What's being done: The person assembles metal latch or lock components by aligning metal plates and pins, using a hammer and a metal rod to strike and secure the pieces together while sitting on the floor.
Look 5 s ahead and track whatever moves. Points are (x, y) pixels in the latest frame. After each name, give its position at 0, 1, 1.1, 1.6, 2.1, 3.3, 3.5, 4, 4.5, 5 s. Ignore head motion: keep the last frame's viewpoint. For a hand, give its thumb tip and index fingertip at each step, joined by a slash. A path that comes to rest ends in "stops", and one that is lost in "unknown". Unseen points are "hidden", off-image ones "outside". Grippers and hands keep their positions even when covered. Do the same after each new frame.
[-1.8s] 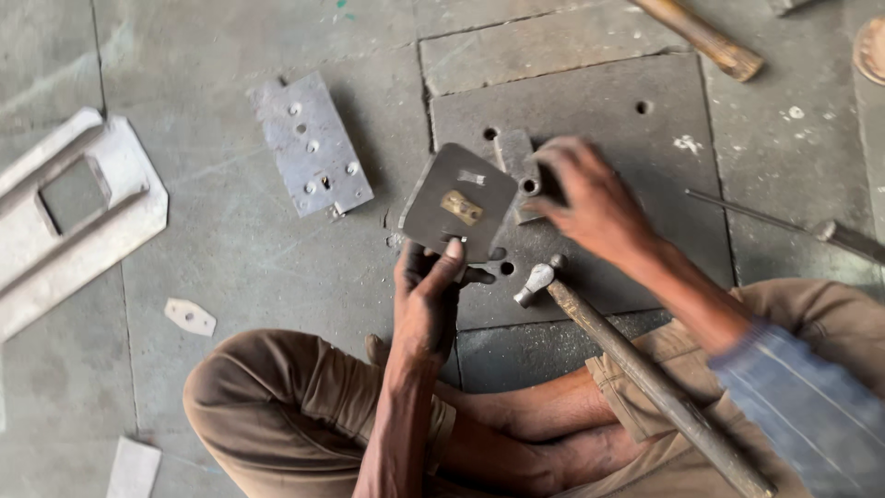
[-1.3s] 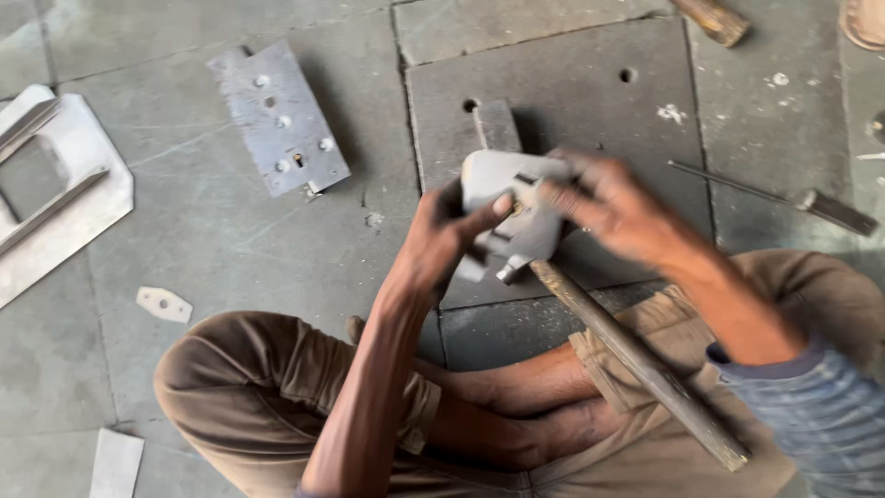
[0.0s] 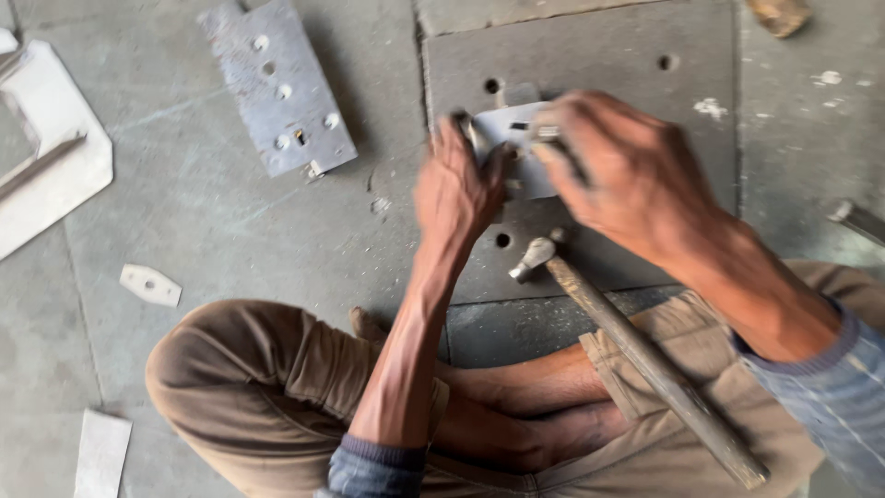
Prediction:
square steel lock plate with brass hub: (514, 149) (512, 190) (508, 186) (519, 175) (520, 169) (527, 148) (527, 154) (528, 154) (521, 151) (530, 166)
ball-peen hammer with wooden handle: (636, 351) (699, 231) (770, 217) (569, 205) (573, 208) (677, 216) (688, 208) (675, 185) (746, 119) (702, 225)
thin metal punch rod: (567, 155) (541, 178) (546, 171) (503, 148) (485, 137) (499, 106) (527, 125) (534, 131) (530, 125) (531, 147)
left hand: (504, 145)/(467, 106) (519, 191)/(541, 154) (524, 183)/(548, 151) (521, 163)/(517, 156) (512, 153)/(505, 146) (525, 130)/(516, 127) (540, 136)/(524, 116) (535, 144)/(525, 122) (534, 143)/(523, 125) (544, 146)/(530, 126)
right hand: (551, 145)/(559, 125) (718, 271)/(710, 181) (709, 263)/(726, 167) (526, 197)/(560, 165) (535, 191)/(567, 147) (649, 192)/(677, 131) (669, 189)/(684, 124) (651, 189)/(632, 117) (685, 151)/(662, 86) (715, 263)/(708, 212)

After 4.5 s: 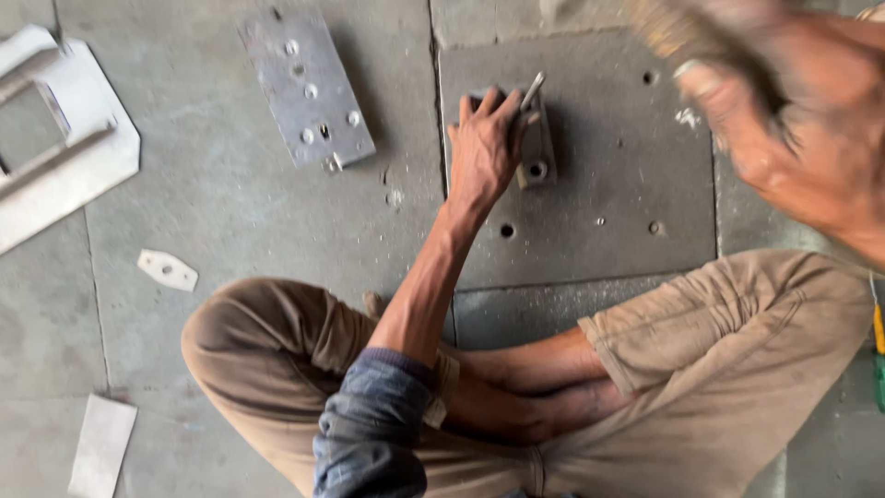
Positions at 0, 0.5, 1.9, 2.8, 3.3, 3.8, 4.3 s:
square steel lock plate with brass hub: (520, 127) (528, 141) (450, 187) (537, 215) (545, 207) (539, 204) (537, 206)
ball-peen hammer with wooden handle: (719, 62) (684, 183) (659, 326) stops
thin metal punch rod: (531, 93) (530, 113) (641, 169) (710, 148) stops
left hand: (533, 119)/(523, 103) (541, 122)/(529, 104) (368, 136)/(455, 129) (524, 178)/(526, 176) (537, 173)/(533, 175) (525, 170)/(526, 173) (525, 173)/(524, 178)
right hand: (669, 104)/(649, 41) (696, 220)/(689, 170) (634, 156)/(668, 159) (592, 225)/(560, 204) (595, 220)/(565, 194) (593, 210)/(565, 180) (594, 211)/(580, 171)

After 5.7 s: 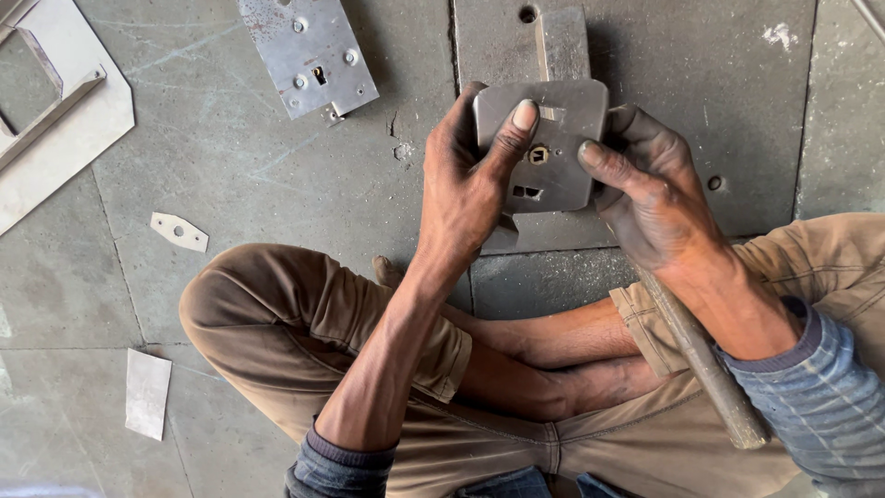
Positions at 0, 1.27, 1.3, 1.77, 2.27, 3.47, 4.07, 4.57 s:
square steel lock plate with brass hub: (541, 149) (528, 139) (523, 142) (439, 139) (240, 422) (229, 396) (237, 400) (223, 406)
long flat metal file: hidden hidden hidden hidden hidden outside (205, 384) (248, 467)
left hand: (529, 120)/(493, 92) (507, 107)/(486, 85) (499, 105)/(484, 89) (422, 111)/(439, 120) (223, 396)/(242, 395) (217, 388)/(229, 391) (231, 385)/(232, 395) (208, 381)/(217, 382)
right hand: (587, 156)/(583, 134) (619, 91)/(575, 100) (613, 88)/(584, 89) (807, 30)/(824, 16) unknown

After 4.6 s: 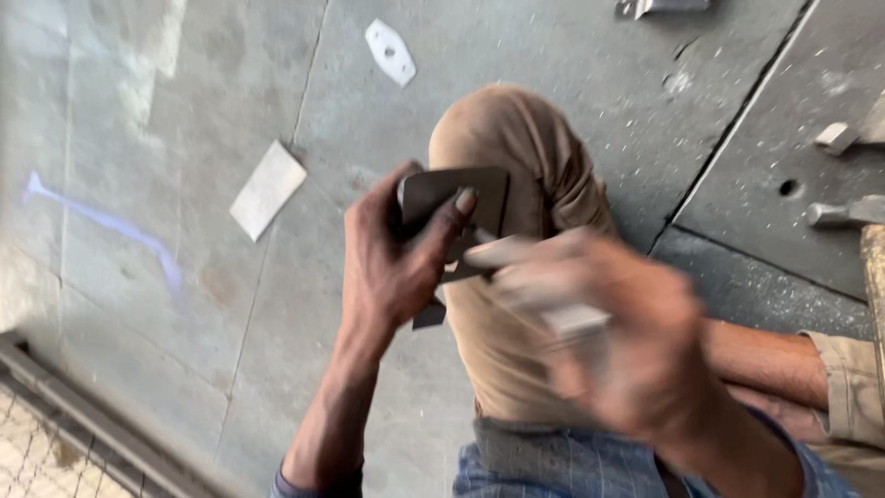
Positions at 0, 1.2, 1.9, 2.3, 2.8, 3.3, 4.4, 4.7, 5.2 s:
square steel lock plate with brass hub: (455, 225) (570, 227) outside (860, 373) outside (861, 271) (821, 253) (852, 217) outside
long flat metal file: (536, 286) hidden hidden hidden hidden hidden hidden hidden outside
left hand: (469, 193)/(455, 202) (568, 190)/(543, 168) (873, 446)/(850, 417) (790, 416)/(824, 420) outside (860, 258)/(830, 231) (835, 195)/(777, 202) (856, 196)/(813, 176) outside/(879, 201)
right hand: (530, 297)/(513, 273) outside outside outside outside outside (815, 298)/(827, 261) outside outside

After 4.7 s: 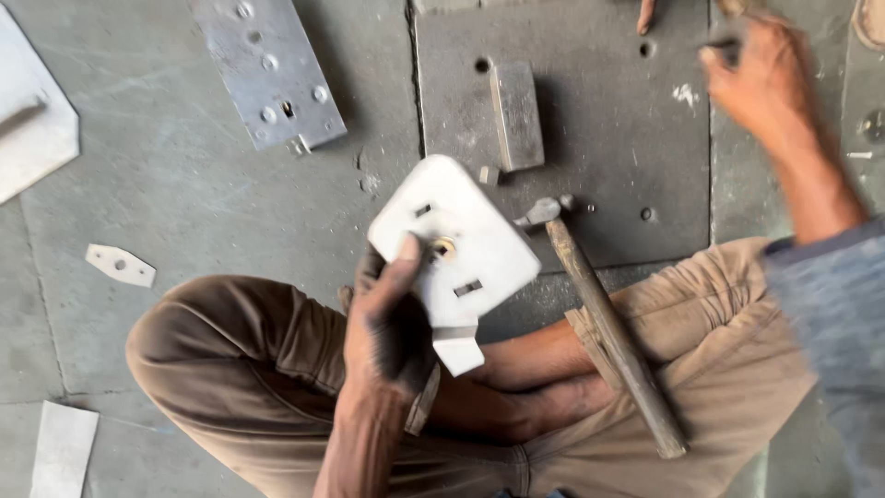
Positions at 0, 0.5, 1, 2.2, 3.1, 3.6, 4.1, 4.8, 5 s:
square steel lock plate with brass hub: (451, 246) (498, 238) (486, 247) (485, 241) (504, 245) (499, 244) (508, 242) (509, 240) (501, 234)
long flat metal file: hidden (696, 158) (647, 229) (681, 212) hidden hidden hidden hidden hidden
left hand: (417, 251)/(425, 217) (479, 209)/(481, 205) (470, 221)/(473, 214) (475, 212)/(470, 208) (478, 211)/(482, 213) (470, 207)/(476, 220) (479, 209)/(485, 208) (486, 207)/(488, 210) (481, 206)/(480, 211)
right hand: (691, 68)/(694, 55) (719, 140)/(708, 134) (696, 231)/(679, 224) (583, 247)/(586, 224) (587, 248)/(546, 218) (556, 238)/(545, 222) (574, 244)/(543, 194) (573, 216)/(554, 197) (561, 220)/(546, 194)

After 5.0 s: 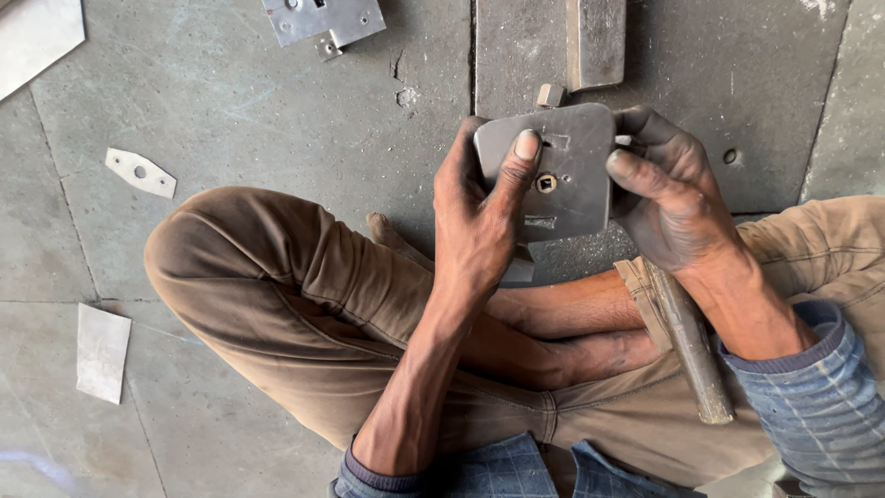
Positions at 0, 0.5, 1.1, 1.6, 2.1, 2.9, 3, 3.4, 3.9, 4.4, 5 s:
square steel lock plate with brass hub: (546, 177) (543, 149) (549, 14) (551, 16) (551, 16) (564, 16) (547, 17) (564, 7) outside (572, 2) (557, 10)
ball-peen hammer with wooden handle: (678, 313) (678, 313) (655, 258) (717, 14) (676, 2) (692, 3) (667, 8) (684, 28) (688, 26) (690, 19) (669, 16)
left hand: (530, 140)/(526, 149) (523, 105)/(514, 99) outside outside outside outside outside outside outside outside outside
right hand: (620, 166)/(604, 134) (623, 139)/(628, 107) (621, 228)/(648, 159) (687, 70)/outside (662, 58)/outside (669, 46)/outside (665, 56)/outside (691, 65)/(687, 6) (690, 67)/(678, 24) (694, 59)/outside (680, 68)/outside

